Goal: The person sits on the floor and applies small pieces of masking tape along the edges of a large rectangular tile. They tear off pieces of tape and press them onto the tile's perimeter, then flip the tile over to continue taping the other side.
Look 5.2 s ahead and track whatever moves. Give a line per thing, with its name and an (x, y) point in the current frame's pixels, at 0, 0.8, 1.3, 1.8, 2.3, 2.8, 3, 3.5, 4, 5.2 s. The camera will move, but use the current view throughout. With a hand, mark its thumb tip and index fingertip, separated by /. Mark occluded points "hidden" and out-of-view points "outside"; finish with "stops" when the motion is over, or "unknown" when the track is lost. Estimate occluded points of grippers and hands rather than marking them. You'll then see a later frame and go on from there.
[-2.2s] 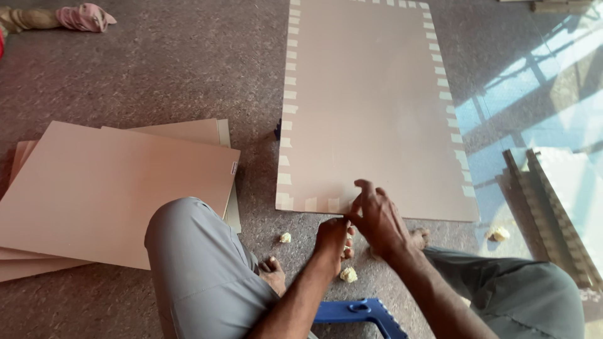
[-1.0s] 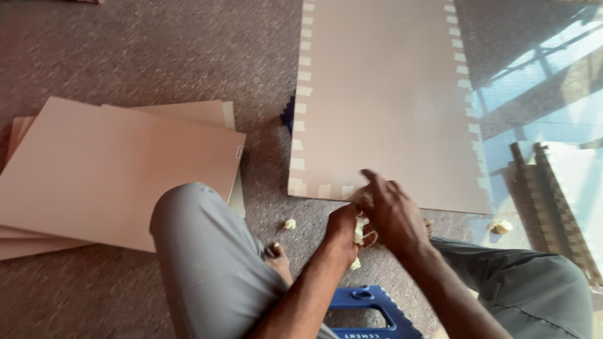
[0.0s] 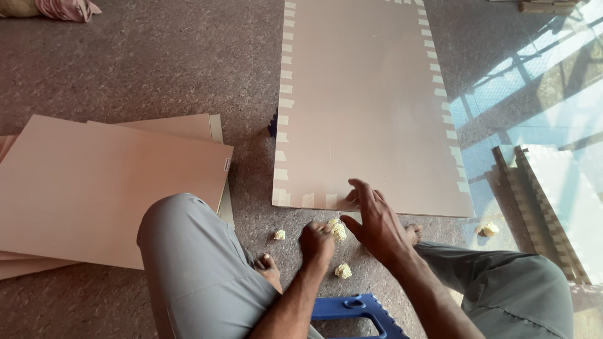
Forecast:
crumpled wad of masking tape: hidden hidden (327, 255) (341, 235) (345, 249) (350, 247) (339, 254) (307, 276) (332, 257) hidden
left hand: (330, 233)/(329, 226) (331, 215)/(334, 216) (327, 238)/(323, 223) (340, 228)/(345, 218) (351, 228)/(355, 218) (351, 228)/(355, 224) (340, 230)/(343, 229) (307, 243)/(310, 252) (330, 229)/(338, 228) (312, 226)/(315, 222)
right hand: (343, 217)/(352, 183) (363, 226)/(362, 215) (330, 213)/(342, 189) (347, 211)/(359, 194) (366, 201)/(362, 185) (372, 240)/(370, 227) (348, 223)/(349, 199) (332, 222)/(353, 176) (342, 215)/(353, 187) (321, 212)/(313, 200)

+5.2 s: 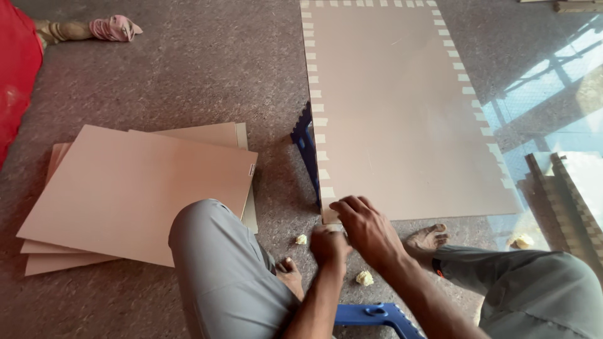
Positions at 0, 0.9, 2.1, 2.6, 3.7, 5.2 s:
crumpled wad of masking tape: hidden (316, 247) (318, 225) hidden (341, 257) (329, 250)
left hand: (334, 231)/(336, 227) (313, 221)/(310, 207) (324, 224)/(321, 214) (318, 227)/(322, 213) (329, 234)/(332, 231) (322, 239)/(334, 230)
right hand: (343, 217)/(334, 205) (342, 212)/(337, 210) (346, 204)/(344, 203) (345, 213)/(336, 180) (340, 233)/(331, 199) (347, 229)/(346, 224)

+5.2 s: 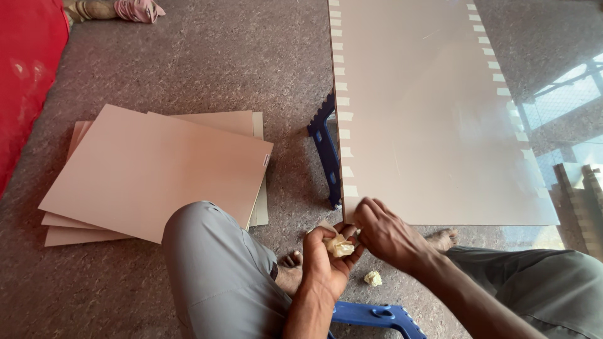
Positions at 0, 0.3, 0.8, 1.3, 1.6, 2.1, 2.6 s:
crumpled wad of masking tape: (339, 247) (352, 246) (352, 239) (339, 236) (342, 235) (341, 235) hidden
left hand: (333, 235)/(346, 226) (352, 243)/(353, 240) (350, 225)/(353, 224) (340, 216)/(347, 199) (344, 214)/(351, 200) (334, 214)/(336, 212) (336, 197)/(338, 202)
right hand: (359, 226)/(359, 222) (365, 264)/(364, 255) (364, 217)/(364, 209) (371, 194)/(350, 179) (372, 192)/(351, 177) (369, 196)/(353, 180) (364, 198)/(355, 177)

